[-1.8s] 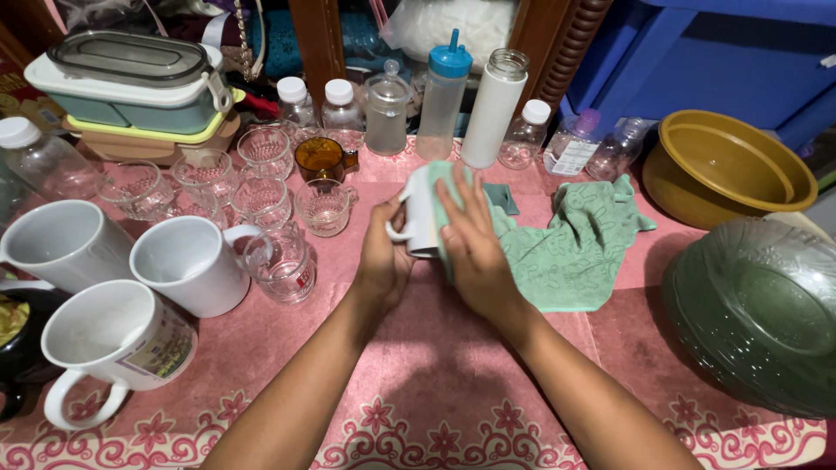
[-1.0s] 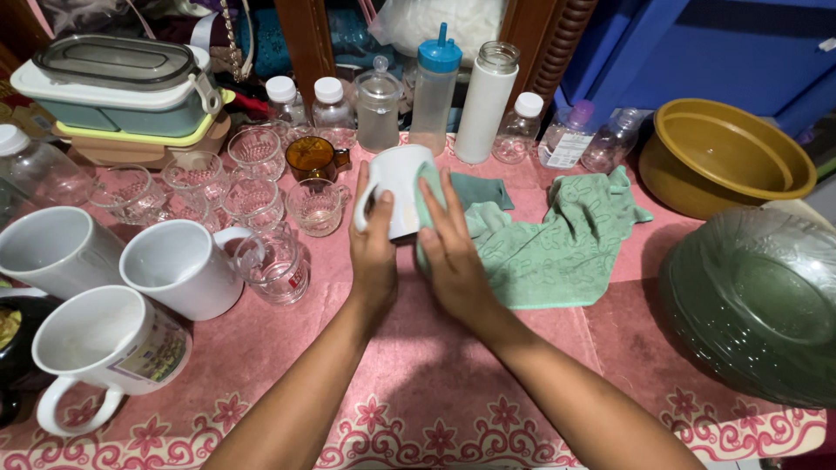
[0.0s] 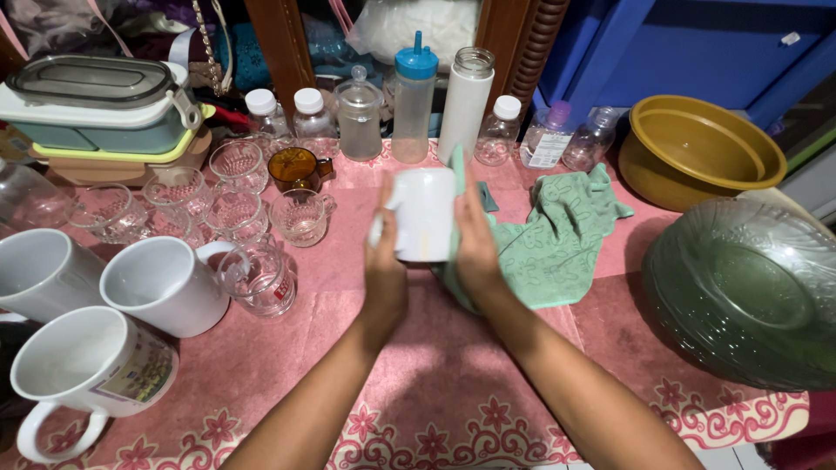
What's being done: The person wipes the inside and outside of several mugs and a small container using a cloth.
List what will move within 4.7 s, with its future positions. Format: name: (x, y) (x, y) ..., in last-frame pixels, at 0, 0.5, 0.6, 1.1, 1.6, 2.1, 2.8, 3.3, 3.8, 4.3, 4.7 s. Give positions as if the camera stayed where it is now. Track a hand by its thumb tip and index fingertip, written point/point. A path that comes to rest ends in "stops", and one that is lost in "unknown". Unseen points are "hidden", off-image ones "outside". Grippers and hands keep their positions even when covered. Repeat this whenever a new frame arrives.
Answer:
plain white mug: (425, 214) (425, 215) (433, 215) (448, 200) (416, 196) (444, 206) (429, 199) (422, 192) (389, 177) (402, 194) (419, 201)
left hand: (389, 210)/(391, 175) (375, 208)/(410, 188) (373, 208)/(407, 181) (401, 199)/(372, 174) (397, 202)/(404, 183) (419, 214)/(417, 183) (420, 212)/(412, 182) (390, 200)/(413, 184) (376, 193)/(391, 181) (398, 206)/(402, 187) (421, 228)/(414, 189)
right hand: (460, 197)/(457, 159) (459, 192)/(450, 150) (476, 180)/(455, 161) (481, 180)/(458, 169) (435, 213)/(445, 159) (477, 180)/(479, 138) (449, 198)/(452, 151) (460, 197)/(469, 147) (409, 232)/(395, 192) (437, 212)/(442, 159) (452, 201)/(448, 152)

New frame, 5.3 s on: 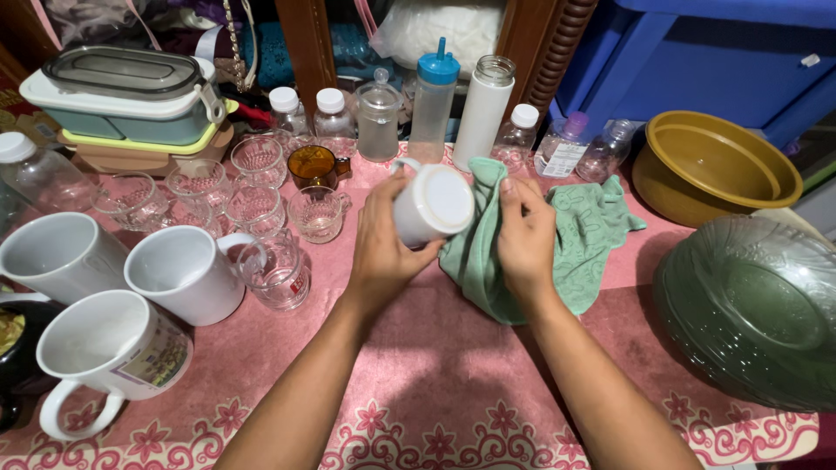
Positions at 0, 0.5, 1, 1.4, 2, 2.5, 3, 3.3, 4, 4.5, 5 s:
plain white mug: (432, 205) (421, 204) (430, 210) (427, 205) (431, 197) (330, 326) (234, 346) (230, 339) stops
white mug with printed picture: (116, 346) (116, 346) (116, 346) (116, 346) (116, 346) (116, 346) (116, 346) (116, 346) (73, 370) (324, 222) (428, 182)
large light green cloth: (559, 244) (557, 247) (531, 246) (567, 242) (567, 242) (567, 242) (567, 242) (567, 242) (567, 242) (606, 237) (595, 245)
left hand: (441, 241)/(403, 180) (435, 238)/(396, 179) (432, 238)/(393, 177) (390, 204)/(391, 200) (424, 235)/(353, 169) (344, 389)/(289, 281) (264, 360)/(160, 335) (268, 348)/(149, 338) (57, 392)/(62, 373) (275, 226)/(262, 179) (395, 167)/(405, 170)
right hand: (504, 185)/(487, 199) (461, 211)/(451, 192) (556, 170)/(547, 174) (445, 215)/(459, 166) (453, 210)/(459, 197) (459, 211)/(453, 220) (448, 218)/(442, 221) (446, 216)/(443, 223) (447, 214)/(454, 227) (533, 234)/(546, 241) (464, 232)/(469, 225)

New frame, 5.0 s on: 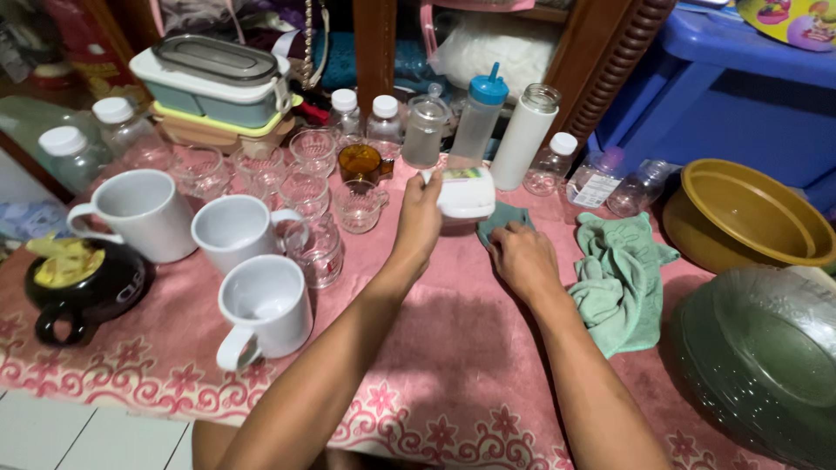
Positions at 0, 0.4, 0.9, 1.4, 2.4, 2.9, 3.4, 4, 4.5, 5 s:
white mug with printed picture: (461, 193) (458, 215) (461, 218) (459, 217) (465, 246) (459, 235) (455, 233) (472, 222) (456, 215) (483, 243)
small dark teal cloth: (503, 223) (519, 221) (460, 215) (470, 217) (462, 217) (460, 217) (470, 213) (498, 224) (481, 185) (480, 224)
left hand: (434, 174)/(442, 179) (429, 186)/(457, 195) (442, 193)/(467, 213) (452, 199)/(471, 202) (435, 189)/(456, 232) (431, 192)/(461, 222) (429, 192)/(450, 216) (437, 191)/(466, 203) (412, 177)/(465, 186) (456, 217)/(504, 234)
right hand: (488, 244)/(493, 239) (557, 194)/(546, 200) (462, 230)/(472, 215) (470, 223)/(481, 221) (464, 237)/(463, 213) (469, 250)/(455, 220) (482, 227)/(478, 229) (507, 204)/(491, 199) (469, 232)/(471, 214) (494, 209)/(489, 211)

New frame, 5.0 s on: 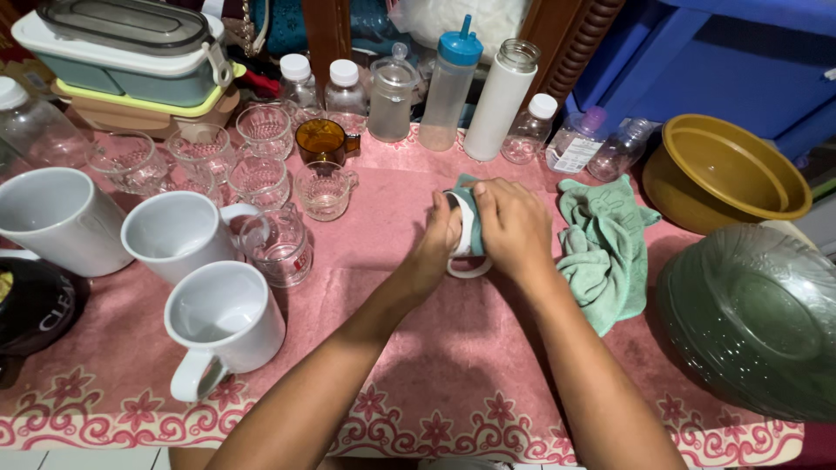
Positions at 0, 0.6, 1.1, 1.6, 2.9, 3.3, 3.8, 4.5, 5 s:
white mug with printed picture: (468, 225) (445, 206) (452, 215) (447, 200) (440, 204) (426, 187) (423, 180) (417, 194) (441, 198)
small dark teal cloth: (472, 215) (453, 180) (475, 181) (468, 186) (459, 191) (446, 175) (437, 189) (431, 188) (448, 196)
left hand: (436, 199)/(491, 213) (396, 188)/(450, 175) (374, 174)/(464, 181) (409, 184)/(459, 185) (408, 172)/(440, 175) (416, 181)/(433, 167) (350, 166)/(419, 152) (344, 173)/(429, 167) (372, 190)/(433, 174)
right hand: (480, 188)/(473, 190) (451, 203)/(440, 164) (489, 187)/(483, 168) (451, 206)/(437, 173) (478, 187)/(482, 158) (460, 201)/(467, 157) (447, 219)/(428, 188) (430, 237)/(409, 203) (444, 214)/(431, 183)

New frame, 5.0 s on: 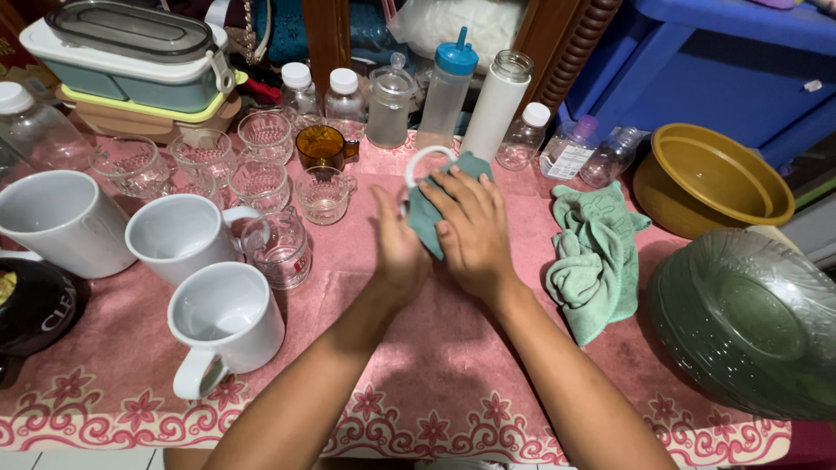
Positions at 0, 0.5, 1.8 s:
white mug with printed picture: (436, 202) (452, 210) (428, 200)
small dark teal cloth: (443, 200) (473, 189) (466, 216)
left hand: (370, 194)/(428, 179) (397, 190)/(458, 183) (400, 179)/(432, 194)
right hand: (439, 217)/(427, 187) (485, 198)/(492, 157) (472, 204)/(463, 177)

